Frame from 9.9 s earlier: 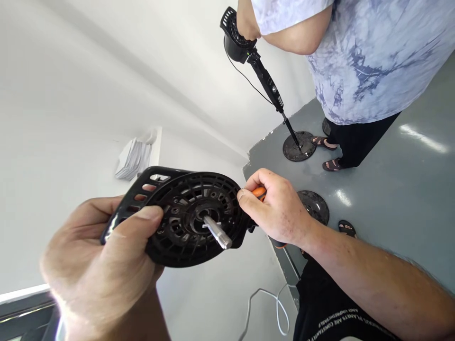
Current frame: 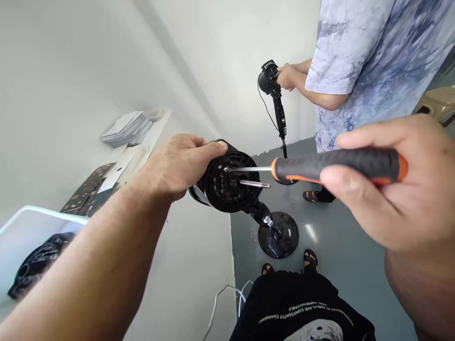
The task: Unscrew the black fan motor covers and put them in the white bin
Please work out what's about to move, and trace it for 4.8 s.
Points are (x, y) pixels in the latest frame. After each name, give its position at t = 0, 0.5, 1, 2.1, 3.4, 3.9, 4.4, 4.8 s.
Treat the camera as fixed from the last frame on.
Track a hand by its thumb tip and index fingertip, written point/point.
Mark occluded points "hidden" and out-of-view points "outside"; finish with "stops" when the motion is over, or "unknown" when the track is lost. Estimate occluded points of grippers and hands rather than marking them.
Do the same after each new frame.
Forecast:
right hand: (321, 178)/(333, 139) (305, 139)/(319, 98) (304, 193)/(325, 110) (325, 200)/(325, 128) unknown

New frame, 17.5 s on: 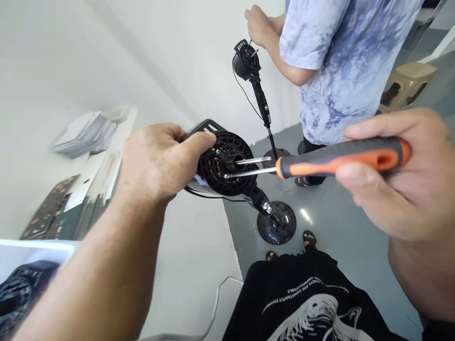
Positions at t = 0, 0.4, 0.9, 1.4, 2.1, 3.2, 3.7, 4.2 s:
small silver screw: (226, 176) (226, 177) (224, 176) (222, 178) (221, 177) (221, 182) stops
right hand: (339, 161)/(342, 140) (335, 172)/(361, 112) (331, 172)/(336, 136) (333, 185)/(338, 123) (333, 173)/(340, 122) (342, 183)/(369, 73) (336, 169)/(347, 108) (338, 186)/(357, 105)

